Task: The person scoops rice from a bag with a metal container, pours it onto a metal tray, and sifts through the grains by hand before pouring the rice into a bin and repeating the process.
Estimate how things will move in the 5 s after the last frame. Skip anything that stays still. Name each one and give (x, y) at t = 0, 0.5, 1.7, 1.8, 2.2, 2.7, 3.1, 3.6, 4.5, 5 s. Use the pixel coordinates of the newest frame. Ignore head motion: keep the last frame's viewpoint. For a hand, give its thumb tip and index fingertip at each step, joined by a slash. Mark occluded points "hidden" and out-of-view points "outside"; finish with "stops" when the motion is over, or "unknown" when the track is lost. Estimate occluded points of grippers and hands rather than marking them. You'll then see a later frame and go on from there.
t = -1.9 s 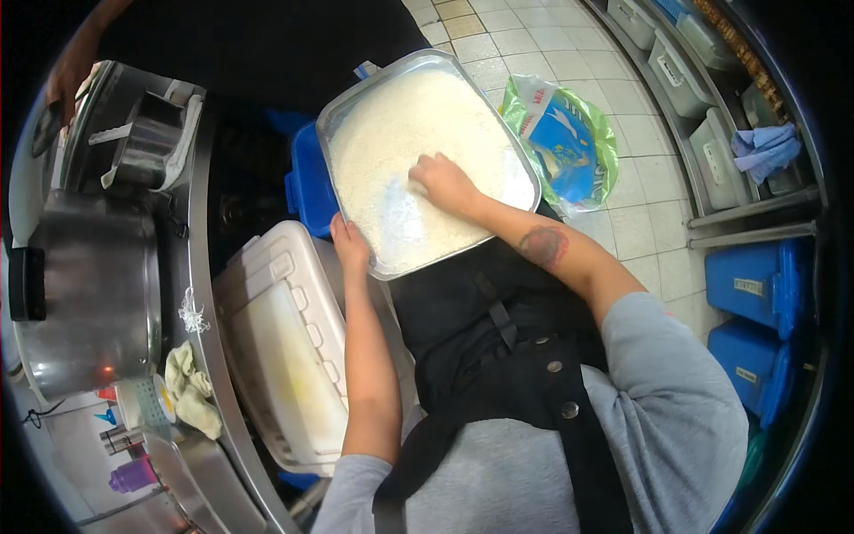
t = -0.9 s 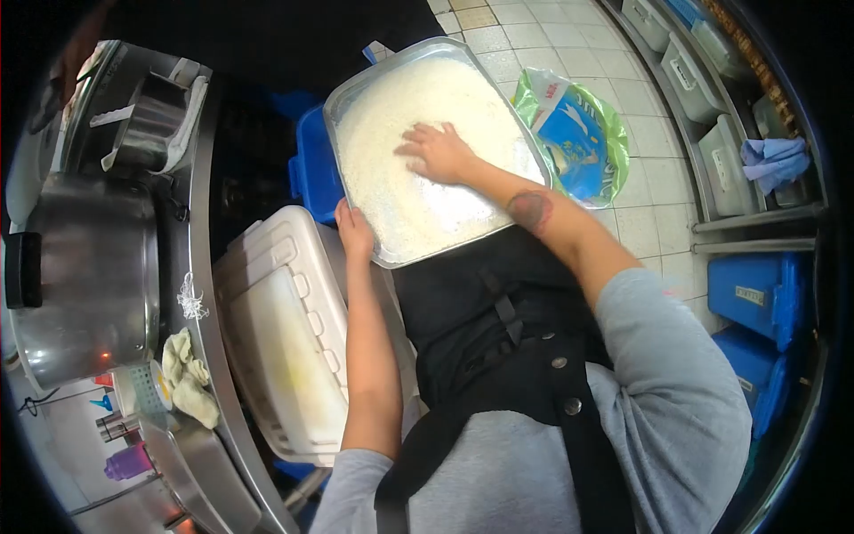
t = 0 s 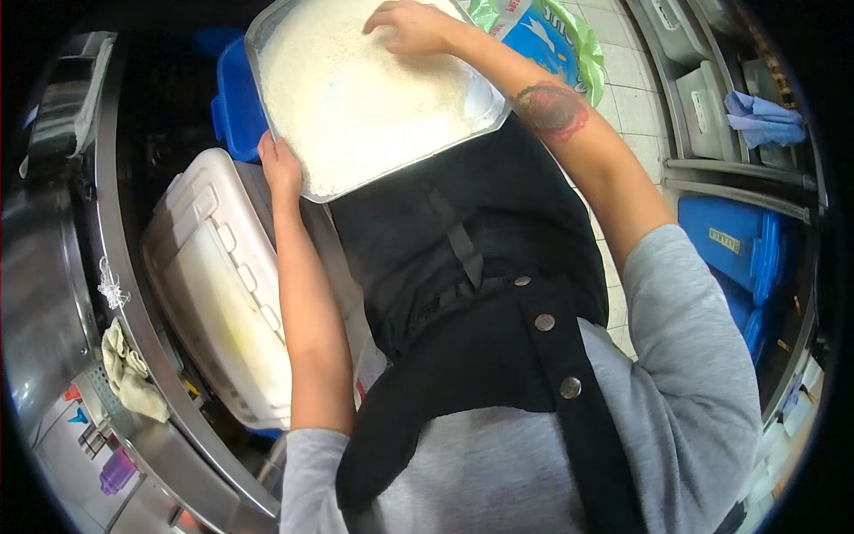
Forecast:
left hand: (277, 138)/(272, 129) (278, 139)/(271, 129) (279, 139)/(275, 128) (278, 139)/(275, 129) (279, 139)/(274, 130) (278, 137)/(272, 129) (293, 158)/(268, 148) (371, 238)/(367, 232) (420, 187)/(415, 187) (419, 182)/(412, 183)
right hand: (379, 55)/(356, 22) (390, 130)/(364, 119) (366, 46)/(351, 35) (378, 57)/(364, 33) (377, 103)/(360, 70) (379, 99)/(365, 71) (377, 98)/(366, 70) (390, 55)/(371, 17) (416, 81)/(404, 41) (416, 83)/(405, 40)

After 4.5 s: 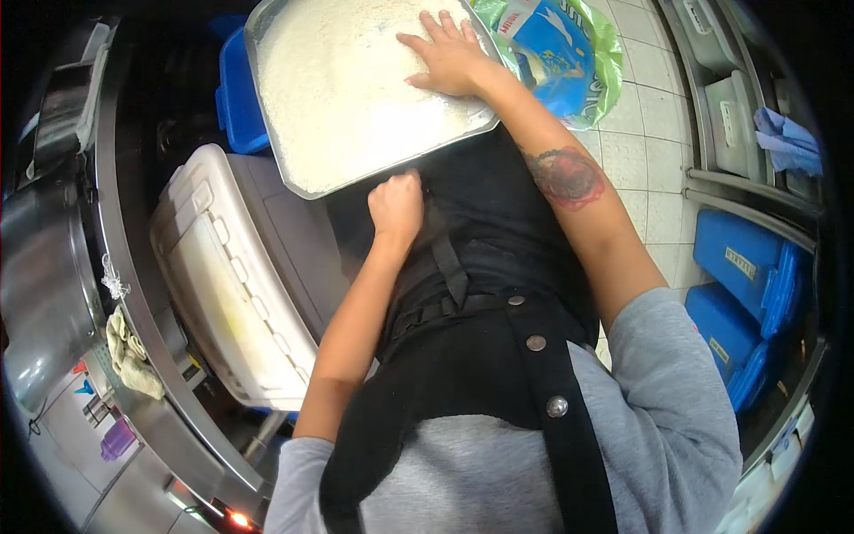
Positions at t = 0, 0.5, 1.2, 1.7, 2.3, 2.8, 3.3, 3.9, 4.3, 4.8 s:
metal tray of white rice: (370, 76) (370, 76) (370, 76) (370, 76) (370, 76) (370, 76) (370, 76) (370, 76) (364, 57) (368, 56)
left hand: (413, 186)/(408, 186) (397, 189)/(390, 190) (415, 183)/(404, 179) (419, 175)/(412, 177) (345, 156)/(335, 142) (419, 191)/(409, 191) (424, 193)/(415, 187) (305, 134)/(273, 86) (258, 123)/(246, 113) (244, 110)/(253, 107)

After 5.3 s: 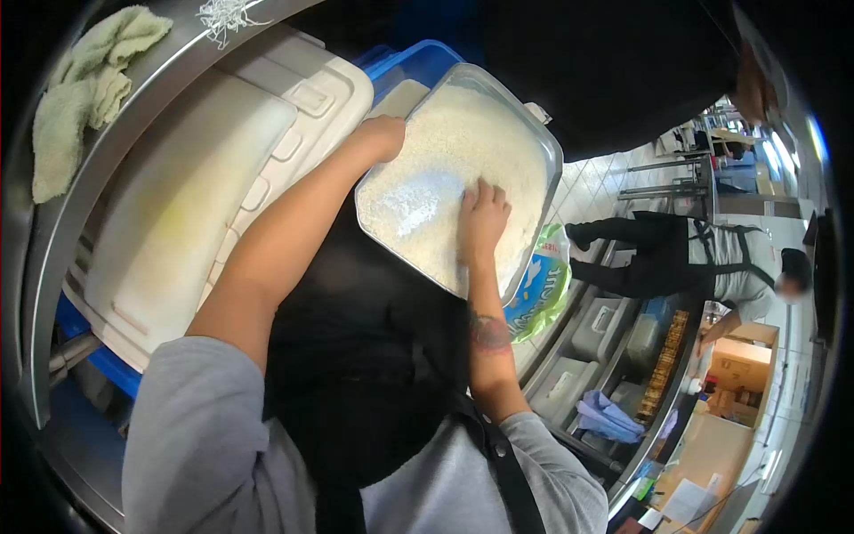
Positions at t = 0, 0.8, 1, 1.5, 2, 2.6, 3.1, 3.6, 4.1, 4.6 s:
right hand: (469, 198)/(478, 179) (460, 245)/(499, 219) (421, 232)/(446, 188) (447, 176)/(457, 160) (516, 194)/(512, 176) (470, 202)/(467, 184) (412, 149)/(426, 124) (514, 189)/(504, 165) (450, 190)/(451, 174) (494, 113)/(490, 101)

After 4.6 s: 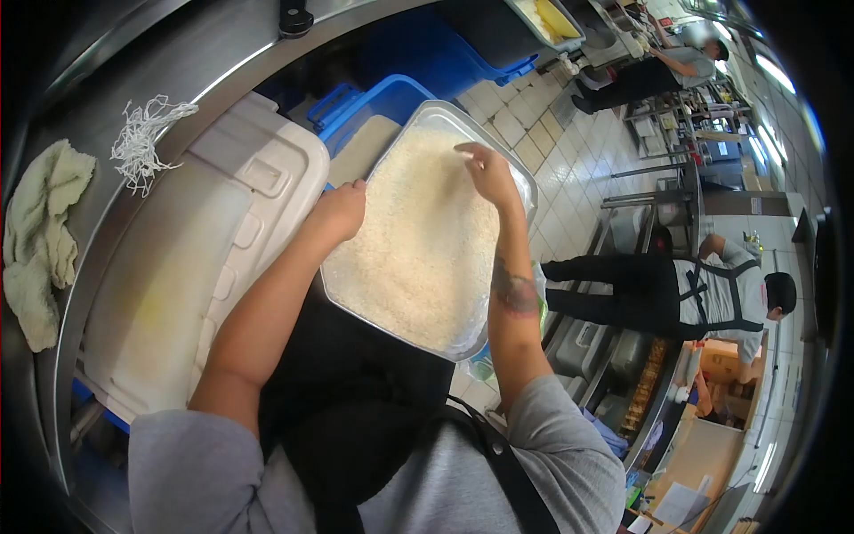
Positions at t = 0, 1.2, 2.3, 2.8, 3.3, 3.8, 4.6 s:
right hand: (462, 162)/(458, 148) (510, 197)/(507, 178) (465, 160)/(482, 150) (467, 217)/(462, 198) (489, 221)/(497, 203) (460, 203)/(469, 183) (549, 230)/(527, 246)

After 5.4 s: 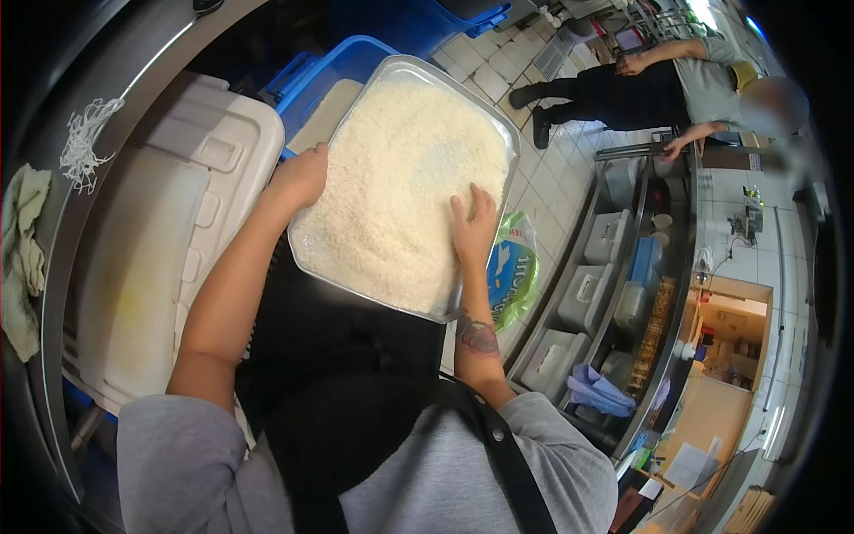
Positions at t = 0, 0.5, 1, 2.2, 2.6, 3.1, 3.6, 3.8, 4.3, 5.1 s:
right hand: (457, 199)/(471, 190) (478, 182)/(480, 161) (484, 171)/(496, 146) (511, 164)/(514, 135) (445, 204)/(453, 181) (432, 167)/(449, 148) (463, 219)/(455, 198) (491, 216)/(484, 184) (399, 245)/(408, 211) (429, 198)/(434, 181)

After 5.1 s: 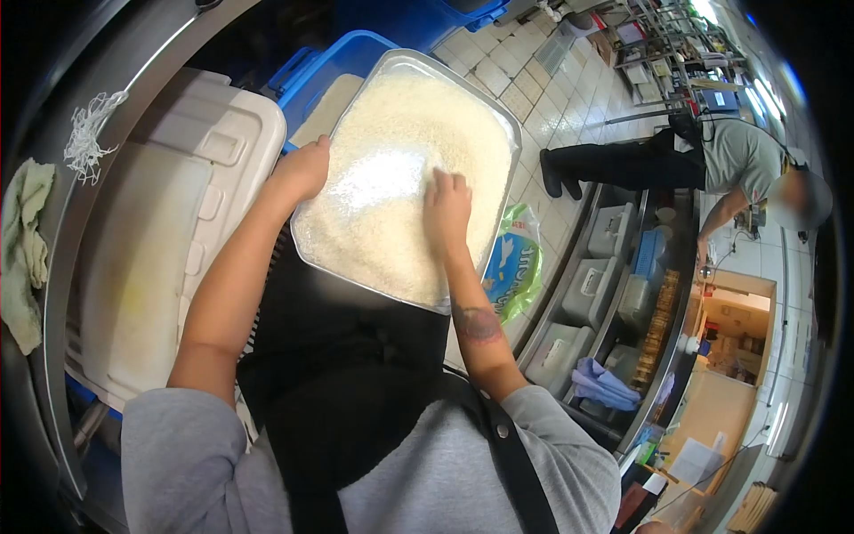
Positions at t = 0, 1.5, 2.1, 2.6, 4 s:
left hand: (312, 159)/(319, 141) (311, 177)/(355, 166) (304, 180)/(353, 164) (313, 172)/(355, 166) (308, 178)/(352, 162)
right hand: (432, 190)/(437, 173) (404, 227)/(391, 212) (441, 251)/(471, 220) (428, 190)/(473, 162) (372, 262)/(367, 236)

